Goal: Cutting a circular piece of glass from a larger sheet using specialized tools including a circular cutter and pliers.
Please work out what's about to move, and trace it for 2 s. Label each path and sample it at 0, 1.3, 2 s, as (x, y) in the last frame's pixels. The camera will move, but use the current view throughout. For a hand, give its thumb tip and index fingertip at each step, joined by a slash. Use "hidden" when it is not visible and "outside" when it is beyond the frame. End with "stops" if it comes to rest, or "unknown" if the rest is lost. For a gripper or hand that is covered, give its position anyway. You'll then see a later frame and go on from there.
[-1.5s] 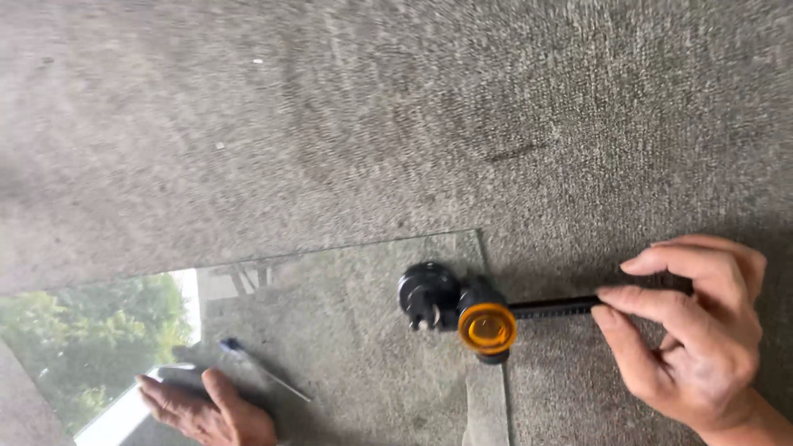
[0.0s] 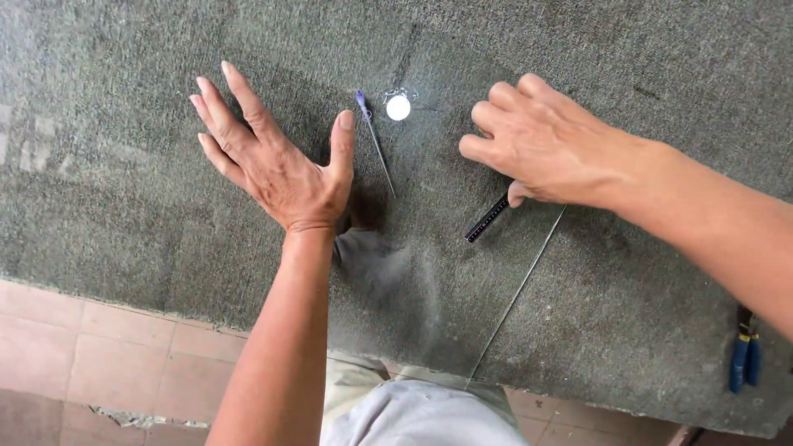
black circular glass cutter with orange knob: (520, 173) (592, 157) (599, 169)
left hand: (351, 110)/(228, 73) (362, 111)/(242, 65) (410, 129)/(308, 75)
right hand: (522, 202)/(495, 156) (619, 175)/(676, 157) (651, 184)/(697, 168)

